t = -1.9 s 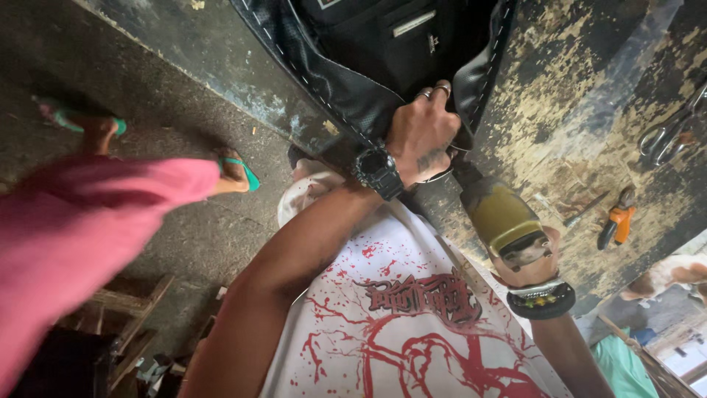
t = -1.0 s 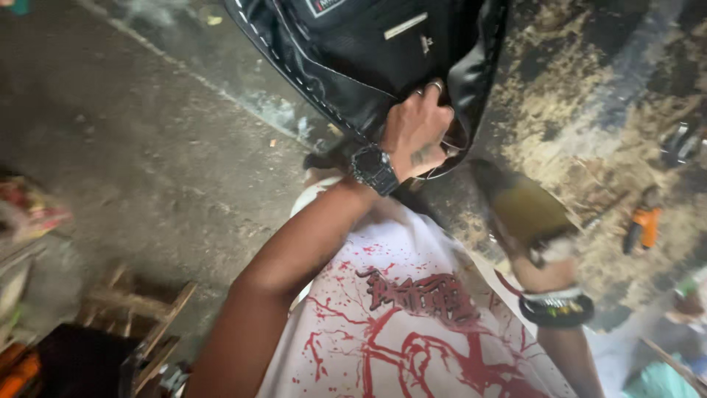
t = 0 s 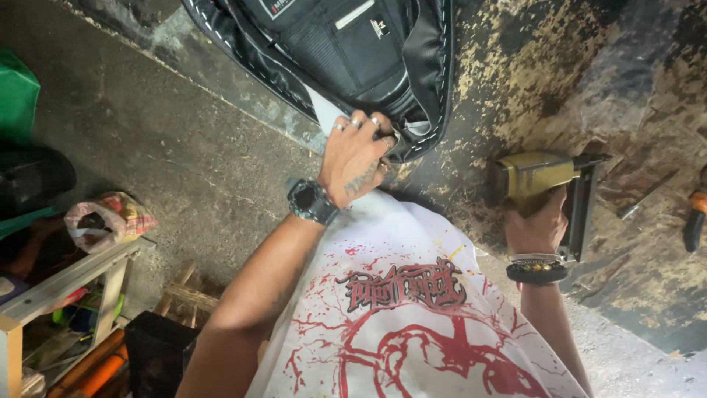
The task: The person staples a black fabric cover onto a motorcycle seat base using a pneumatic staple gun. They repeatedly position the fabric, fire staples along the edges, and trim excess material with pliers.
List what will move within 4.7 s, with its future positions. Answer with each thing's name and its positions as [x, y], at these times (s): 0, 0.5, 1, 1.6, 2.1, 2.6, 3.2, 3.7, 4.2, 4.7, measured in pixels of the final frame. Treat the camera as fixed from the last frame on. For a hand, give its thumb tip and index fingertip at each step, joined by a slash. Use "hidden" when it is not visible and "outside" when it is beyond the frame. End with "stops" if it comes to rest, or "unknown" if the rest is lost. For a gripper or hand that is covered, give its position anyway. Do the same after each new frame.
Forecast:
black motorcycle seat with cover: [331, 39] [326, 34] [348, 14] [373, 19] [368, 23] [358, 32] [360, 29] [351, 21] [357, 22] [360, 22]
yellow pneumatic staple gun: [547, 190] [542, 187] [543, 207] [516, 185] [509, 185] [494, 189] [510, 199] [489, 184] [520, 196] [497, 181]
left hand: [385, 163]/[391, 147] [407, 144]/[406, 121] [434, 118]/[429, 98] [449, 105]/[455, 68] [462, 124]/[461, 101] [460, 112]/[459, 104] [455, 118]/[461, 112] [454, 118]/[458, 106] [463, 105]/[463, 95] [469, 99]/[470, 85]
right hand: [510, 201]/[562, 174] [505, 197]/[553, 171] [512, 218]/[554, 194] [497, 190]/[501, 182] [481, 189]/[486, 182] [464, 201]/[466, 177] [487, 206]/[493, 198] [458, 194]/[474, 176] [493, 200]/[502, 192] [461, 191]/[473, 163]

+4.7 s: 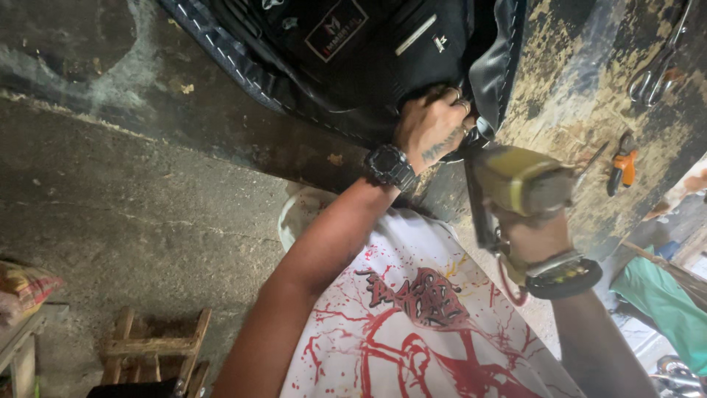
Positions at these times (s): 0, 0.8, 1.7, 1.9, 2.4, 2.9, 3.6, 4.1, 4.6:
black motorcycle seat with cover: [348, 42] [362, 30] [364, 58] [361, 61] [330, 44] [300, 38] [399, 16] [460, 81] [443, 110]
yellow pneumatic staple gun: [519, 193] [548, 202] [491, 190] [520, 198] [513, 224] [491, 224] [505, 196] [500, 165] [497, 167]
left hand: [476, 118]/[474, 105] [471, 131]/[479, 108] [416, 157]/[427, 146] [417, 162]/[428, 152] [440, 173]/[443, 165] [430, 191]/[428, 177] [414, 161]/[422, 148] [501, 60]/[506, 7] unknown
right hand: [486, 205]/[492, 178] [522, 202]/[551, 188] [462, 212]/[490, 184] [486, 226]/[516, 182] [496, 273]/[503, 246] [466, 257]/[483, 246] [467, 201]/[496, 193] [456, 180]/[501, 158] [456, 179]/[478, 170]

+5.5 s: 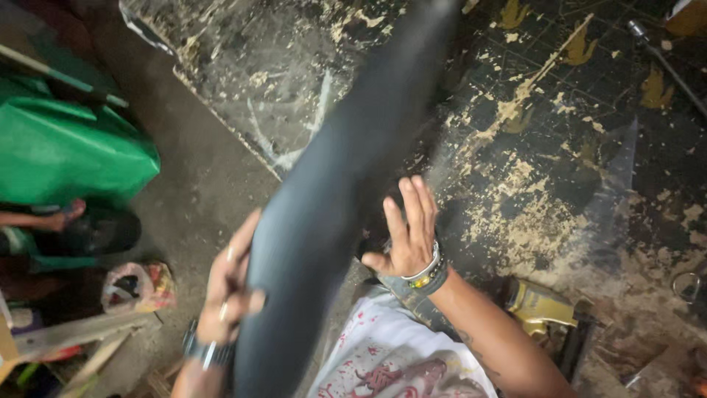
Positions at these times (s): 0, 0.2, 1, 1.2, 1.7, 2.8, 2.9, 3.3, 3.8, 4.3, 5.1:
black motorcycle seat with cover: [337, 205] [368, 243] [407, 209] [423, 193] [428, 182] [433, 182] [435, 183] [436, 174] [437, 179] [443, 174] [445, 199]
left hand: [262, 305]/[261, 218] [250, 364]/[276, 282] [517, 113]/[496, 106] [520, 108]/[495, 97] [521, 112]/[499, 107] [487, 138]/[466, 146] [486, 136]/[465, 144] [481, 128]/[457, 137] [485, 135]/[462, 142] [482, 146]/[457, 145] [492, 159]/[477, 163]
right hand: [367, 257]/[390, 195] [370, 286]/[384, 219] [412, 239]/[424, 195] [446, 201]/[453, 165] [448, 205]/[461, 175] [480, 153]/[486, 137] [481, 154]/[485, 139] [490, 155]/[497, 133] [499, 133]/[495, 135] [501, 145]/[495, 139] [497, 195]/[494, 191]

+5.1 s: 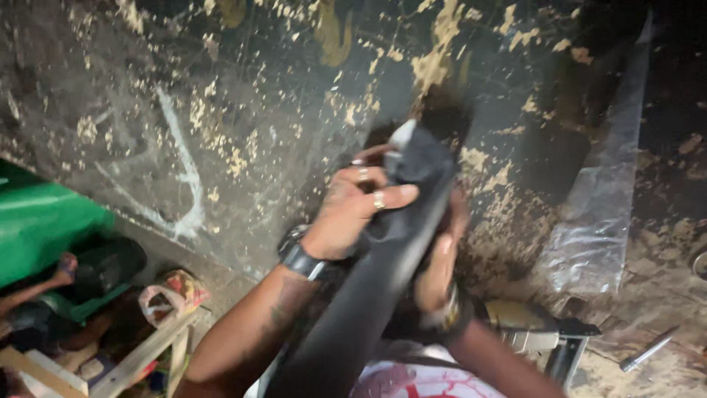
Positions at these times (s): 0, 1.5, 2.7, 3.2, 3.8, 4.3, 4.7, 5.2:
black motorcycle seat with cover: [365, 282] [324, 283] [317, 281] [315, 282] [311, 283] [329, 295] stops
yellow pneumatic staple gun: [536, 337] [570, 338] [552, 334] [561, 334] [540, 336] [592, 370] [553, 339] [540, 372]
left hand: [412, 197]/[393, 208] [485, 270]/[497, 266] [497, 246]/[508, 233] [492, 247]/[517, 213] [484, 267]/[508, 220] [468, 331]/[445, 312] [471, 317]/[456, 313] [466, 312]/[456, 314]
right hand: [433, 245]/[435, 211] [539, 353]/[575, 343] [524, 344]/[533, 312] [529, 349]/[543, 312] [514, 341]/[523, 308] [555, 373]/[581, 349] [538, 350]/[584, 325] [510, 356]/[535, 338]

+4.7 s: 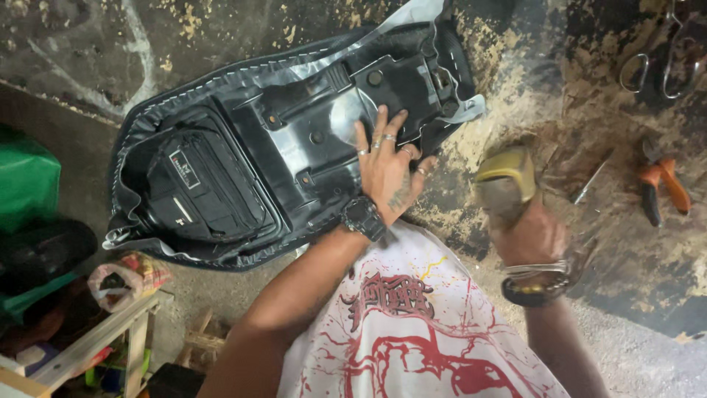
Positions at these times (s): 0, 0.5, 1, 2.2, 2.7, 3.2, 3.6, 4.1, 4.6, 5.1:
black motorcycle seat with cover: [287, 149] [289, 148] [295, 136] [135, 73] [300, 63] [240, 107] [194, 92] [212, 71] [218, 69] [229, 71]
yellow pneumatic staple gun: [506, 188] [494, 197] [497, 211] stops
left hand: [429, 163]/[415, 163] [424, 156]/[415, 161] [416, 174]/[399, 175] unknown
right hand: [495, 211]/[532, 177] [468, 205]/[489, 183] [451, 155]/[414, 143] [361, 67]/[361, 79] unknown

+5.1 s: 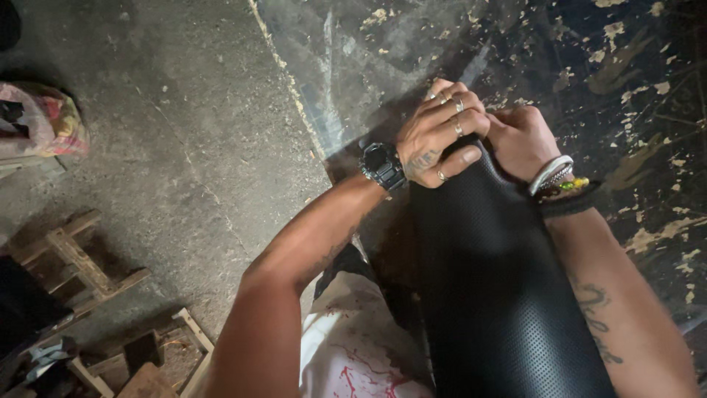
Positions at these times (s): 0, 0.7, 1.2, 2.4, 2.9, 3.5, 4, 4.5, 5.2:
black motorcycle seat with cover: [508, 298] [508, 306] [504, 305] outside [535, 306] [489, 302] [472, 302] [463, 323] [470, 325]
left hand: [484, 151]/[484, 130] [475, 196]/[496, 147] [487, 183]/[485, 151] [304, 289]/[319, 270] [373, 352]/[374, 351] [380, 358]/[380, 352] [378, 363]/[383, 344] [381, 369]/[388, 361] [381, 374]/[388, 363]
right hand: [481, 118]/[482, 129] [483, 126]/[477, 119] [475, 131]/[473, 132] outside [611, 327]/[640, 327] outside outside outside/[405, 397] outside/[397, 387]

